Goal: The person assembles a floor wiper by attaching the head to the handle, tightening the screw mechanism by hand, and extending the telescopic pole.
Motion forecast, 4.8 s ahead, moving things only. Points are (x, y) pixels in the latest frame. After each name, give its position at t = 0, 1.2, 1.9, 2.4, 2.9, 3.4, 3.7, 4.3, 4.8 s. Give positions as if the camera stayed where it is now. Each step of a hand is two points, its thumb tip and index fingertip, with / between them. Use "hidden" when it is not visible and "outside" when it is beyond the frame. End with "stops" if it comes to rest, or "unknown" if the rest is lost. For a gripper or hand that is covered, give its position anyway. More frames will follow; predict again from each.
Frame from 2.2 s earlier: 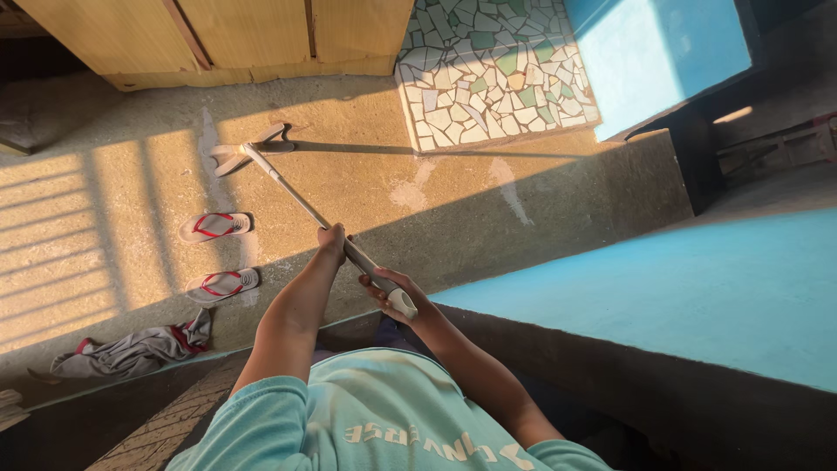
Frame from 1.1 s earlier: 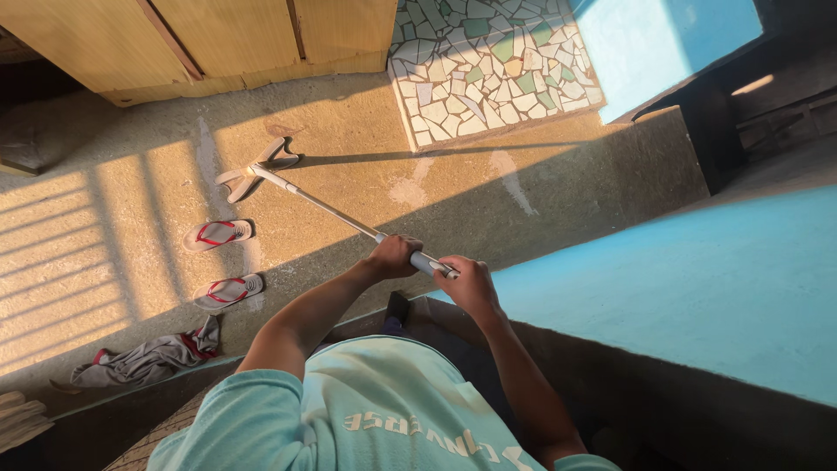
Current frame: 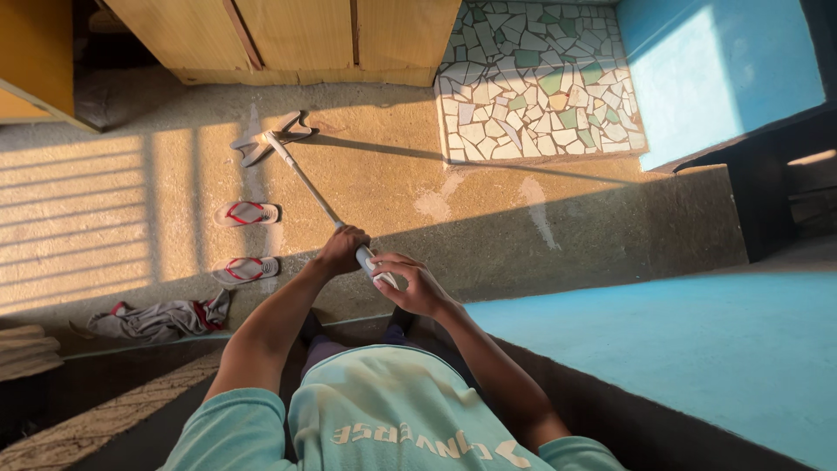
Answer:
floor wiper with X-shaped head and telescopic pole: (324, 207) (288, 235) (310, 287) (303, 273) (268, 224) (248, 214) (258, 206) (254, 206) (173, 208)
left hand: (373, 255)/(364, 251) (330, 284)/(324, 279) (352, 321)/(352, 315) (345, 313)/(349, 305) (324, 271)/(326, 267) (321, 254)/(318, 241) (315, 230)/(304, 217) (298, 208)/(311, 210) (228, 221)/(250, 216)
right hand: (378, 285)/(375, 277) (318, 336)/(336, 314) (349, 376)/(367, 371) (342, 369)/(357, 357) (328, 312)/(335, 295) (334, 270)/(334, 257) (342, 253)/(343, 237) (347, 231)/(344, 217) (272, 242)/(266, 225)

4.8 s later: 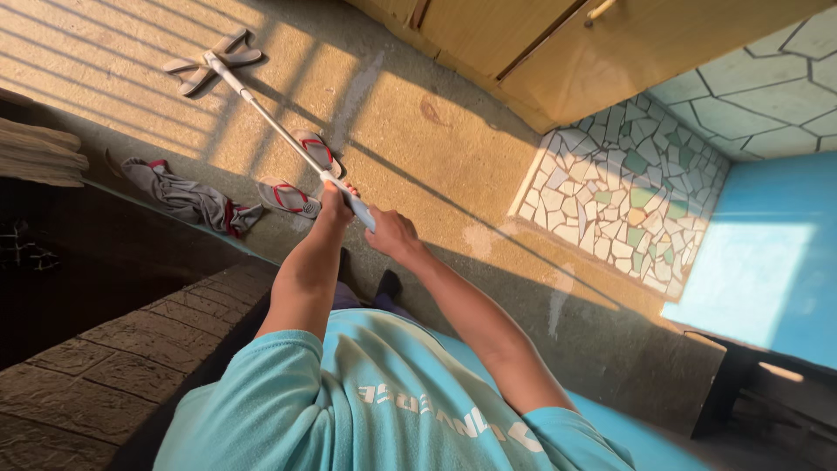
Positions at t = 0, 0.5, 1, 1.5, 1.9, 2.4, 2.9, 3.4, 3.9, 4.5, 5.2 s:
floor wiper with X-shaped head and telescopic pole: (290, 140) (307, 168) (364, 210) (319, 188) (261, 165) (305, 185) (352, 207) (325, 184) (268, 148) (305, 174) (384, 182)
left hand: (323, 171)/(346, 179) (346, 193)/(359, 199) (386, 214)/(401, 218) (345, 200)/(357, 205) (289, 184)/(308, 195) (343, 191)/(350, 199) (392, 220)/(399, 225) (365, 200)/(369, 206) (309, 173)/(315, 181) (348, 193)/(355, 201) (404, 196)/(413, 214)
right hand: (368, 231)/(370, 209) (396, 257)/(396, 235) (457, 284)/(459, 258) (400, 267)/(406, 251) (332, 252)/(339, 225) (382, 262)/(391, 241) (436, 293)/(442, 269) (399, 269)/(407, 247) (337, 239)/(347, 217) (384, 258)/(392, 234) (436, 279)/(447, 259)

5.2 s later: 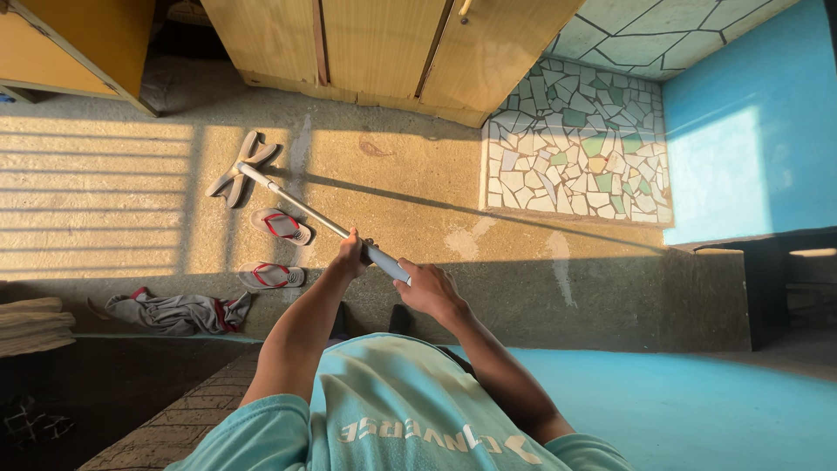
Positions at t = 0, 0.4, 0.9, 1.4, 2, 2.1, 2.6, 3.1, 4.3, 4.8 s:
floor wiper with X-shaped head and telescopic pole: (323, 220) (298, 218) (309, 222) (356, 234) (364, 221) (365, 222) (333, 212) (291, 199) (254, 257) (238, 256)
left hand: (353, 225)/(368, 237) (342, 230)/(347, 240) (356, 237)/(359, 242) (398, 248)/(397, 256) (410, 260)/(419, 243) (416, 264)/(422, 252) (390, 256)/(393, 245) (346, 242)/(345, 235) (329, 268)/(329, 258) (312, 261)/(311, 248)
right hand: (396, 284)/(400, 263) (370, 285)/(376, 270) (383, 286)/(389, 266) (432, 306)/(436, 283) (441, 279)/(446, 264) (441, 277)/(444, 263) (417, 253)/(416, 260) (351, 264)/(357, 264) (344, 256)/(348, 255) (333, 256)/(331, 260)

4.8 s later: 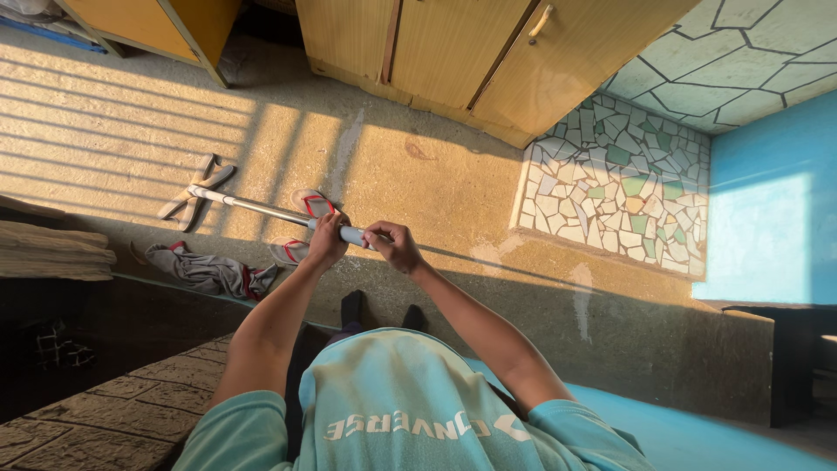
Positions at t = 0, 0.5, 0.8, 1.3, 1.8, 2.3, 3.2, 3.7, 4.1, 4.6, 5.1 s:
floor wiper with X-shaped head and telescopic pole: (282, 215) (324, 217) (361, 228) (367, 249) (348, 244) (295, 245) (335, 256) (345, 249) (309, 233) (277, 228) (312, 243)
left hand: (345, 236)/(347, 224) (385, 233)/(396, 218) (420, 252)/(436, 223) (418, 282)/(428, 255) (405, 269)/(409, 255) (361, 280)/(360, 269) (387, 292)/(390, 275) (401, 299)/(391, 259) (369, 279)/(360, 246) (299, 248)/(310, 253) (348, 252)/(343, 256)
right hand: (370, 232)/(367, 236) (414, 224)/(411, 231) (457, 244)/(452, 251) (451, 277)/(449, 278) (440, 264)/(437, 273) (382, 286)/(382, 289) (409, 312)/(411, 291) (418, 314)/(416, 289) (391, 293)/(390, 272) (353, 288)/(357, 270) (384, 301)/(386, 299)

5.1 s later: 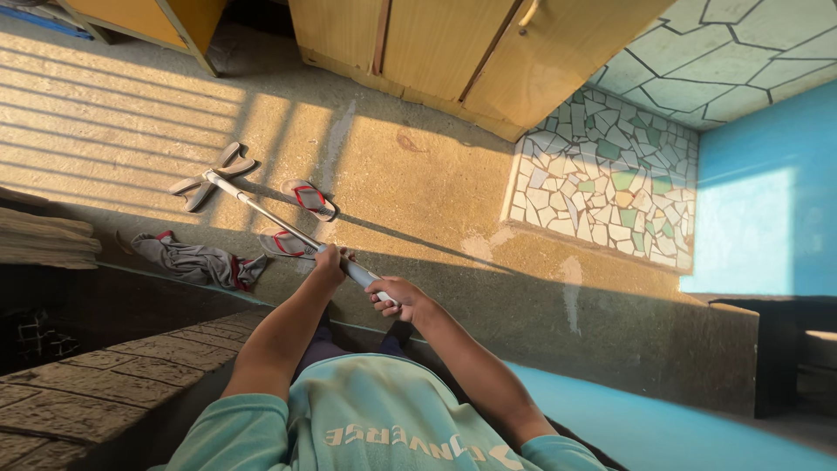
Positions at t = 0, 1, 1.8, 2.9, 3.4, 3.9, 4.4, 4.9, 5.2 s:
floor wiper with X-shaped head and telescopic pole: (298, 234) (321, 230) (261, 208) (274, 206) (341, 222) (373, 213) (325, 199) (328, 203) (370, 216)
left hand: (334, 244)/(330, 248) (346, 234)/(355, 241) (288, 212)/(299, 221) (304, 211)/(313, 219) (372, 235)/(375, 241) (398, 223)/(400, 232) (354, 217)/(357, 227) (356, 216)/(348, 216) (393, 228)/(383, 229)
right hand: (369, 290)/(371, 289) (389, 272)/(393, 277) (325, 259)/(328, 264) (339, 258)/(338, 259) (404, 278)/(399, 279) (428, 272)/(425, 274) (372, 270)/(371, 274) (367, 269)/(365, 272) (418, 278)/(412, 280)

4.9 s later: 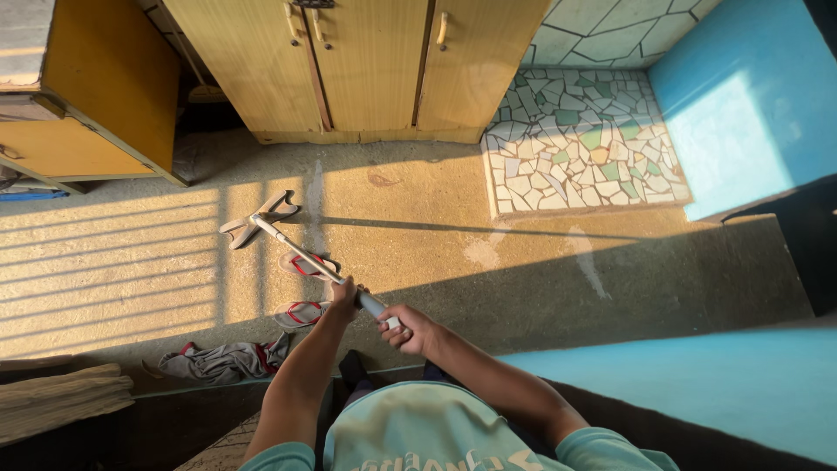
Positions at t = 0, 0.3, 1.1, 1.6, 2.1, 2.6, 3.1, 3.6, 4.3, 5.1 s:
floor wiper with X-shaped head and telescopic pole: (323, 270) (365, 266) (388, 274) (339, 280) (370, 272) (396, 271) (412, 287) (460, 266) (448, 307) (430, 349)
left hand: (353, 271)/(346, 273) (391, 267)/(383, 271) (366, 346)/(356, 296) (292, 347)/(318, 351) (308, 313)/(327, 329) (341, 313)/(354, 324) (372, 361)/(367, 360) (465, 342)/(458, 331) (448, 388)/(424, 377) (425, 443)/(405, 436)
right hand: (380, 317)/(380, 319) (428, 307)/(424, 311) (402, 280)/(388, 312) (333, 318)/(320, 300) (350, 293)/(350, 282) (376, 290)/(371, 280) (395, 322)/(385, 313) (458, 303)/(447, 301) (441, 347)/(430, 338) (424, 394)/(414, 391)

